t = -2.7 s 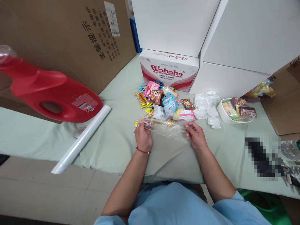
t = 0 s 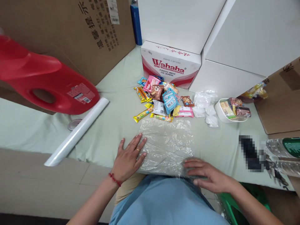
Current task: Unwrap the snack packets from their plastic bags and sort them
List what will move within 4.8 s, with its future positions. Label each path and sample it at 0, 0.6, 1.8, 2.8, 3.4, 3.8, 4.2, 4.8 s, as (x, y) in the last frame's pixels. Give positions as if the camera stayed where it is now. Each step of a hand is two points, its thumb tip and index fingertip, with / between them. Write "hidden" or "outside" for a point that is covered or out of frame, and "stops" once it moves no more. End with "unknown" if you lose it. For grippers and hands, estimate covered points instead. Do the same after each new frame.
clear plastic wrap sheet: (166, 147) (167, 148) (166, 153) (166, 140) (168, 138) (166, 137) (161, 140) (174, 141)
light blue snack packet: (170, 101) (167, 101) (162, 141) (163, 141) (163, 141) (163, 141) (163, 141) (167, 135)
left hand: (144, 153)/(148, 140) (148, 155)/(147, 139) (149, 159)/(146, 140) (142, 133)/(141, 133) (140, 138)/(130, 131) (149, 130)/(136, 118) (145, 129)/(144, 131) (168, 141)/(170, 144)
right hand: (194, 182)/(184, 174) (173, 107)/(167, 104) (165, 149)/(161, 135) (182, 129)/(180, 129) (158, 121)/(157, 123) (153, 117)/(154, 120) (153, 136)/(153, 137) (164, 159)/(158, 159)

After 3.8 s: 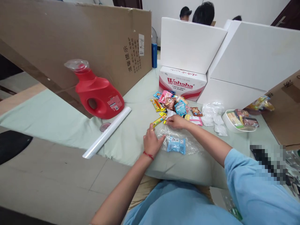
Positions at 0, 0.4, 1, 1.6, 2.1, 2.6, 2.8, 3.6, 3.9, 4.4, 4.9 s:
clear plastic wrap sheet: (178, 141) (174, 143) (186, 144) (181, 141) (167, 143) (182, 141) (180, 147) (232, 116) (227, 114) hidden hidden
light blue snack packet: (176, 145) (176, 145) (179, 141) (178, 141) (168, 144) (183, 141) (179, 147) (232, 116) (227, 114) (234, 113) (234, 113)
left hand: (163, 134)/(153, 123) (160, 133)/(159, 135) (181, 144)/(183, 147) (180, 152)/(183, 146) (165, 163)/(170, 160) (168, 145)/(166, 139) (183, 147)/(179, 148) (168, 155)/(171, 153) (166, 155)/(170, 152) (166, 156)/(170, 153) (164, 156)/(168, 154)
right hand: (167, 123)/(168, 126) (168, 139)/(167, 140) (178, 160)/(173, 160) (187, 139)/(189, 141) (164, 148)/(165, 143) (188, 135)/(186, 133) (186, 146)/(181, 141) (239, 112)/(238, 110) (233, 112)/(231, 111) (225, 112)/(223, 117) (213, 117)/(211, 117)

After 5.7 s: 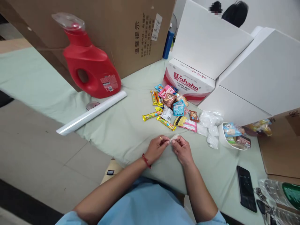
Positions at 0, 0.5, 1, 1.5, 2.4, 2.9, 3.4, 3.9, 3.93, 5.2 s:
clear plastic wrap sheet: (173, 139) (172, 140) (171, 142) (171, 139) (166, 143) (166, 142) (169, 139) (169, 138) (168, 137) (169, 146)
left hand: (170, 142)/(170, 143) (167, 139)/(166, 141) (162, 137)/(160, 139) (159, 135)/(158, 137) (156, 131)/(156, 136) (161, 135)/(163, 136) (166, 137)/(162, 137) (162, 135)/(162, 137) (160, 134)/(161, 136) (164, 137)/(163, 141)
right hand: (172, 140)/(173, 142) (176, 141)/(177, 134) (183, 138)/(181, 137) (183, 138)/(183, 137) (180, 139)/(180, 137) (167, 149)/(166, 144) (175, 143)/(173, 142) (176, 142)/(176, 139) (178, 141)/(177, 139) (184, 137)/(183, 136)

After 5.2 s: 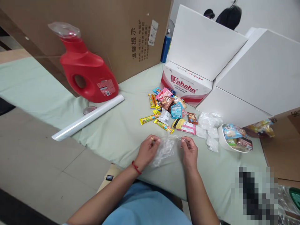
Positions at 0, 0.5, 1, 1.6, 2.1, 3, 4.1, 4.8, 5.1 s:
clear plastic wrap sheet: (166, 149) (164, 142) (158, 142) (166, 149) (159, 150) (159, 152) (166, 161) (168, 160) (163, 159)
left hand: (161, 140)/(161, 144) (141, 129)/(141, 135) (143, 129)/(143, 135) (139, 140)/(138, 146) (133, 147)/(131, 138) (138, 125)/(137, 124) (145, 157)/(151, 142) (146, 156)/(154, 138) (144, 155)/(153, 136)
right hand: (182, 140)/(182, 139) (189, 138)/(191, 137) (171, 153)/(168, 142) (183, 135)/(186, 137) (170, 144)/(173, 134) (178, 145)/(180, 149) (197, 162)/(195, 153) (200, 185)/(204, 173) (200, 185)/(203, 171)

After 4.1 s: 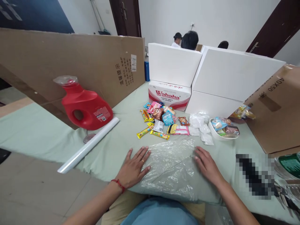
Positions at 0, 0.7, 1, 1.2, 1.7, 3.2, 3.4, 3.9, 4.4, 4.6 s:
silver-white snack packet: (158, 126) (158, 126) (158, 126) (158, 126) (158, 126) (156, 126) (165, 125) (174, 168) (190, 163) (185, 158)
left hand: (149, 168)/(151, 152) (150, 167)/(154, 148) (147, 166)/(152, 146) unknown
right hand: (196, 158)/(193, 151) (206, 180)/(206, 167) (206, 180)/(205, 166) (206, 181)/(206, 166) (209, 179)/(206, 164) (155, 129)/(162, 126) (166, 133)/(169, 122) (182, 178)/(175, 161) (193, 173)/(192, 159) (190, 166)/(187, 151)

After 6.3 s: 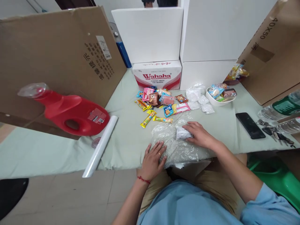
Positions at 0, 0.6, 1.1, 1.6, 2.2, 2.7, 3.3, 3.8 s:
clear plastic wrap sheet: (176, 144) (175, 145) (175, 136) (174, 136) (167, 137) (166, 141) (176, 137) (178, 136)
silver-white snack packet: (183, 133) (176, 138) (176, 138) (176, 138) (175, 138) (173, 139) (173, 137) (175, 136)
left hand: (164, 157)/(167, 147) (165, 169)/(167, 153) (158, 142)/(159, 144) (153, 144)/(157, 139) (174, 145)/(179, 138) (144, 139)/(152, 138) (166, 140)/(166, 141) (173, 145)/(176, 134)
right hand: (187, 139)/(181, 128) (189, 155)/(184, 139) (192, 137)/(188, 137) (179, 121)/(177, 115) (179, 137)/(173, 136) (180, 141)/(169, 142) (178, 143)/(170, 144) (187, 129)/(188, 123)

